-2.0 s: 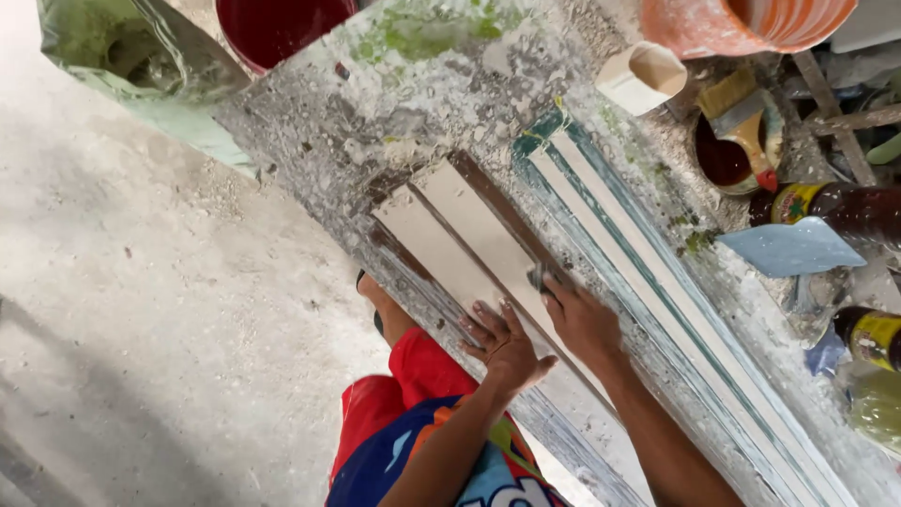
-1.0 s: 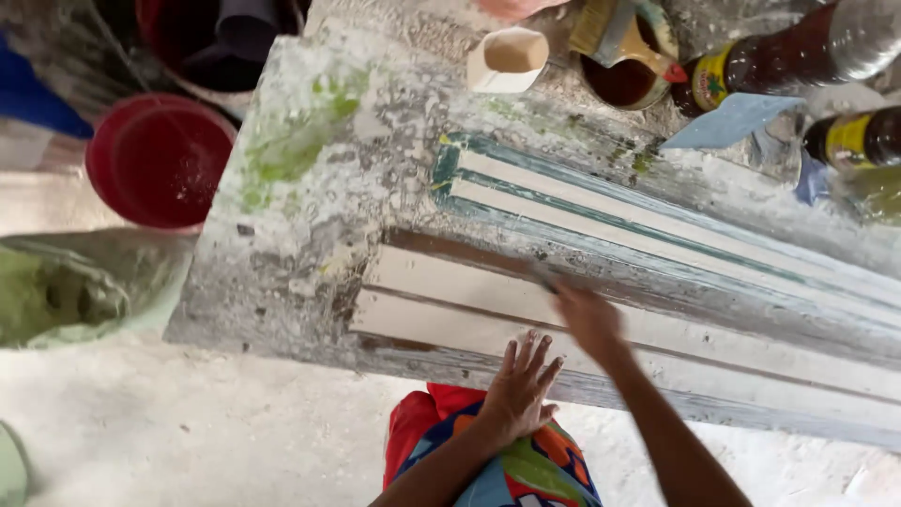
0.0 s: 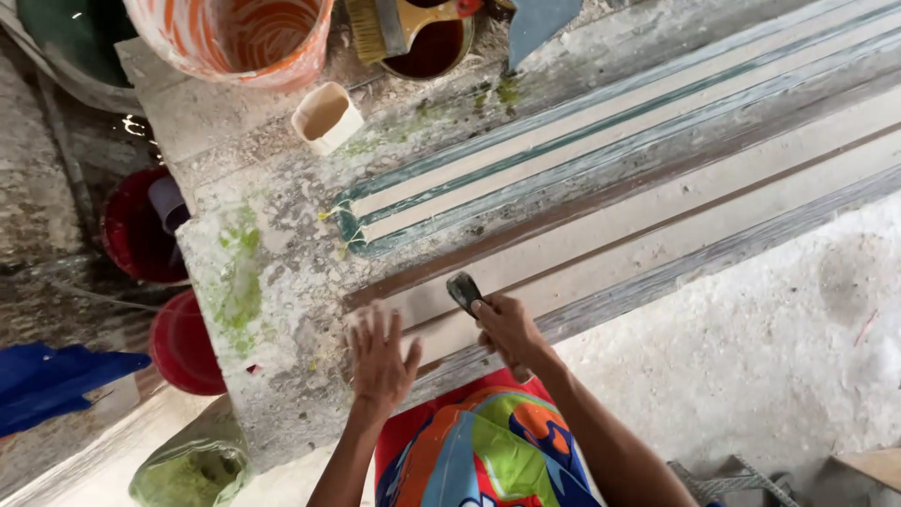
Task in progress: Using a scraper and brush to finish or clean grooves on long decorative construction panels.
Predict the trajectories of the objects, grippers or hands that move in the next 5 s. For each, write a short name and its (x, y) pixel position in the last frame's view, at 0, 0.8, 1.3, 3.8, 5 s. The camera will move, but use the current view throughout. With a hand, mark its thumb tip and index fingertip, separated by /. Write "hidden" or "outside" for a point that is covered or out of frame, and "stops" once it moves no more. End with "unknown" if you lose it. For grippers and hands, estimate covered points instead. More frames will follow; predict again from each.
wooden-handled metal scraper: (477, 308) (421, 407) (425, 433) (426, 492) (378, 391)
left hand: (416, 336)/(390, 306) (328, 391)/(320, 390) (361, 391)/(360, 384) outside (369, 397)/(368, 398)
right hand: (483, 304)/(483, 311) (428, 423)/(423, 392) (427, 455)/(436, 420) outside/(443, 488) (379, 414)/(381, 386)

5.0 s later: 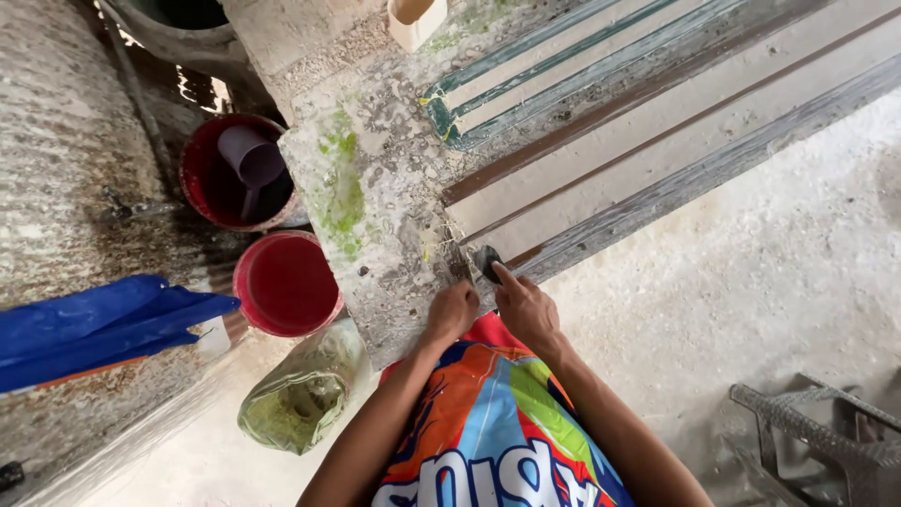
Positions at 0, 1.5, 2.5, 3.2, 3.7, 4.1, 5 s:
wooden-handled metal scraper: (494, 270) (480, 269) (457, 249) (445, 306) (436, 245) (428, 239) (412, 225)
left hand: (474, 292)/(472, 295) (438, 248)/(408, 239) (483, 210)/(465, 208) (476, 210)/(472, 214) (465, 211)/(469, 215) (465, 211)/(470, 217) (345, 193)/(346, 187)
right hand: (498, 291)/(496, 266) (479, 288)/(477, 259) (450, 266)/(454, 243) (431, 324)/(444, 298) (419, 267)/(429, 250) (413, 249)/(428, 226) (406, 242)/(411, 224)

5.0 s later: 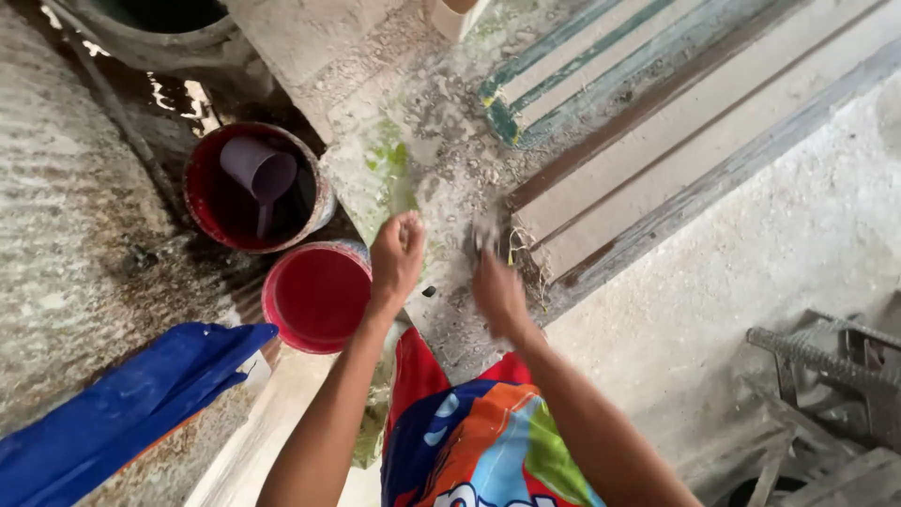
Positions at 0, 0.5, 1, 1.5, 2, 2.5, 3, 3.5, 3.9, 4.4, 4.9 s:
wooden-handled metal scraper: (484, 242) (470, 203) (459, 245) (495, 309) (493, 301) (506, 324) (439, 354) (424, 347) (441, 364) (418, 295) (479, 294)
left hand: (420, 222)/(416, 213) (388, 279)/(382, 269) (389, 309)/(379, 299) (424, 359)/(407, 351) (469, 423)/(452, 417) (462, 431)/(444, 423) (450, 450)/(437, 443) (450, 453)/(439, 444) (449, 455)/(438, 446) (456, 480)/(446, 472) (458, 456)/(447, 449)
right hand: (482, 262)/(483, 241) (471, 233)/(472, 212) (471, 280)/(463, 255) (484, 318)/(485, 294) (500, 316)/(483, 294) (519, 340)/(508, 315) (440, 358)/(456, 353) (441, 350)/(435, 335) (472, 367)/(457, 359) (422, 306)/(418, 286) (503, 321)/(486, 299)

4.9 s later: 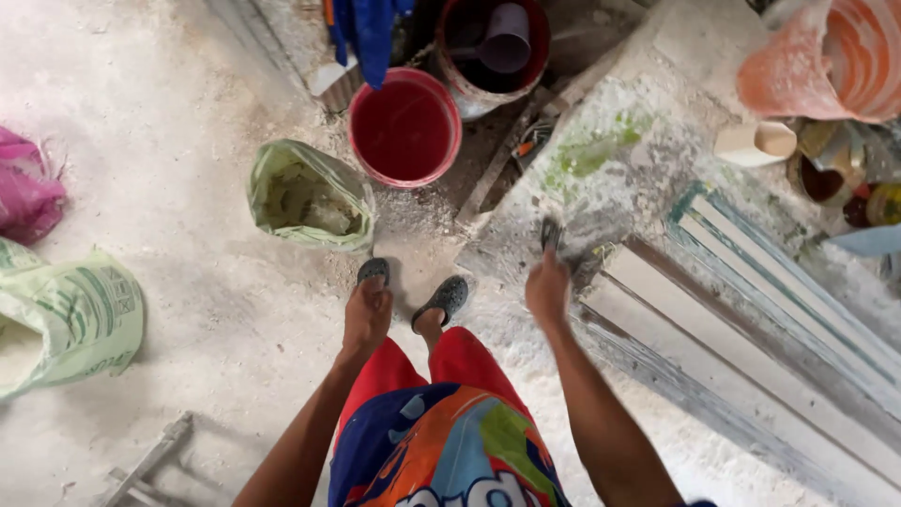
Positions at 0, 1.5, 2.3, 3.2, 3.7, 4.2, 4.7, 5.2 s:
wooden-handled metal scraper: (550, 242) (570, 194) (621, 145) (586, 128) (608, 203) (606, 220) (611, 250) (626, 254)
left hand: (387, 293)/(381, 282) (411, 295)/(402, 285) (399, 293)/(387, 283) (425, 280)/(411, 270) (526, 270)/(472, 222) stops
right hand: (534, 274)/(545, 251) (565, 220)/(573, 195) (588, 186)/(597, 177) (572, 149)/(576, 132) (601, 209)/(620, 192) (612, 211)/(622, 195) (613, 247)/(613, 240) (632, 251)/(638, 242)

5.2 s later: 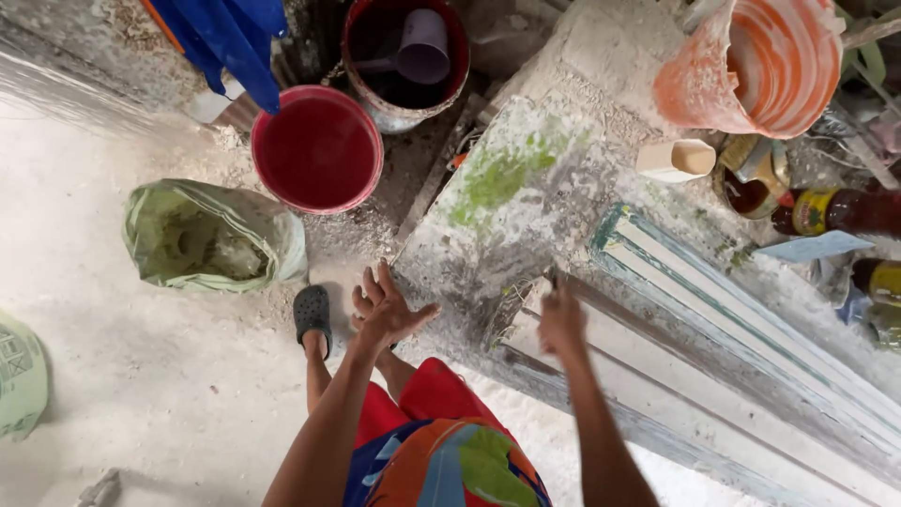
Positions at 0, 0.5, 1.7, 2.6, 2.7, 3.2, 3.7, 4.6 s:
wooden-handled metal scraper: (555, 284) (580, 252) (463, 289) (428, 236) (439, 242) (470, 385) outside (573, 478)
left hand: (439, 314)/(379, 267) (438, 311)/(379, 265) (430, 317)/(371, 273) (297, 370)/(253, 348) (281, 383)/(239, 366) (269, 365)/(258, 347) (384, 324)/(361, 292) (444, 369)/(430, 345)
right hand: (560, 281)/(567, 270) (563, 262)/(562, 263) (460, 286)/(462, 295) (437, 249)/(428, 236) (426, 246)/(428, 236) (471, 396)/(471, 407) outside (567, 494)/(573, 489)

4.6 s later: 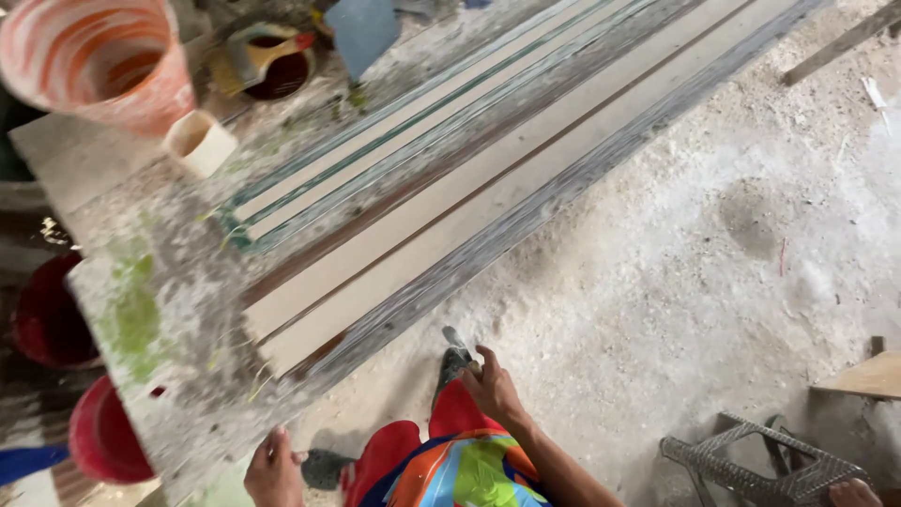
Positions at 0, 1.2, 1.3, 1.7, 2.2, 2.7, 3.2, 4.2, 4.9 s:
wooden-handled metal scraper: (463, 352) (521, 124) (507, 114) (416, 153) (326, 190) (325, 216) (383, 209) (567, 45) (636, 11)
left hand: (288, 432)/(271, 430) (470, 197)/(407, 195) (471, 197)/(406, 194) (461, 197)/(396, 195) (409, 229)/(376, 224) (250, 269)/(219, 271) (244, 246)/(213, 242) (429, 119)/(410, 107) (524, 86)/(505, 44)
right hand: (468, 368)/(479, 355) (521, 132)/(520, 126) (508, 119)/(508, 114) (439, 156)/(424, 146) (352, 202)/(346, 193) (340, 217)/(336, 209) (380, 206)/(380, 216) (562, 51)/(559, 53) (630, 21)/(629, 22)

